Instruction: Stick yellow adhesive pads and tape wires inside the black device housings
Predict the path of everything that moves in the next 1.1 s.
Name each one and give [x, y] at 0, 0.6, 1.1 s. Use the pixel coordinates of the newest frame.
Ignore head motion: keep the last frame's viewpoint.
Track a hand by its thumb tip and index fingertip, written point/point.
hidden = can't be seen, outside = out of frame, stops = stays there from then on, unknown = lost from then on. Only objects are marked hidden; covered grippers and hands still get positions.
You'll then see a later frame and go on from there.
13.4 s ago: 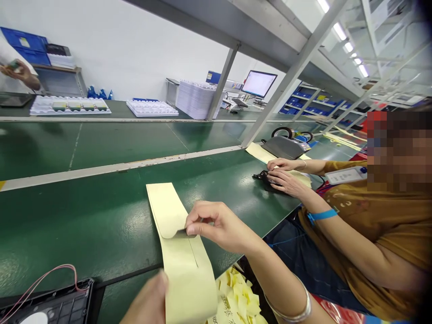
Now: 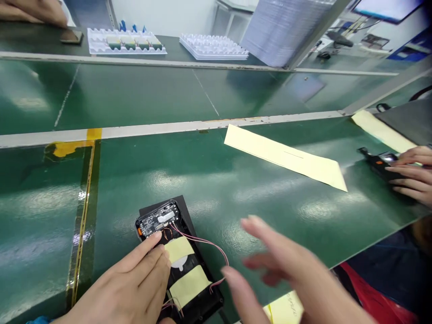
black device housing with wires: [174, 261] [173, 259] [184, 277]
yellow-backed black adhesive pad: [178, 249] [179, 242] [183, 257]
left hand: [179, 306]/[174, 269] [198, 311]/[191, 253] outside/[182, 272]

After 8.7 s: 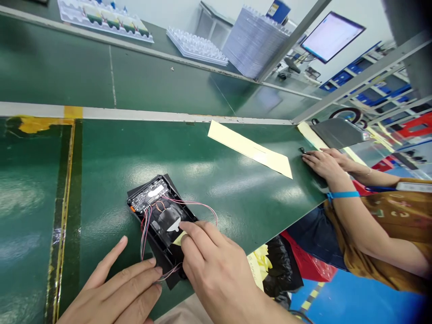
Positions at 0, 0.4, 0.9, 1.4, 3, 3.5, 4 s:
black device housing with wires: [161, 225] [177, 220] [193, 240] [203, 249] [201, 243] [200, 238] [201, 238]
small yellow pad liner: [180, 238] [198, 225] [256, 202] hidden hidden hidden hidden
right hand: [187, 252]/[180, 253] [209, 224]/[207, 230] [261, 200]/[258, 208] [289, 268]/[287, 270] [190, 284]/[207, 245] [201, 276]/[207, 230] [205, 274]/[200, 221]

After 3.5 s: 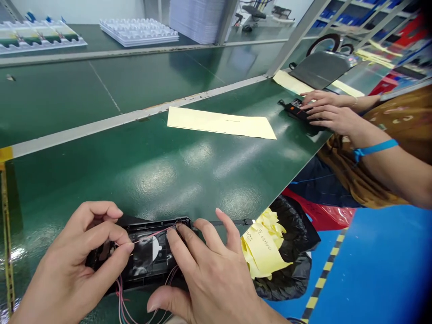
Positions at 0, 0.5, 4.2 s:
right hand: [142, 303]/[169, 234] [144, 300]/[156, 229] unknown

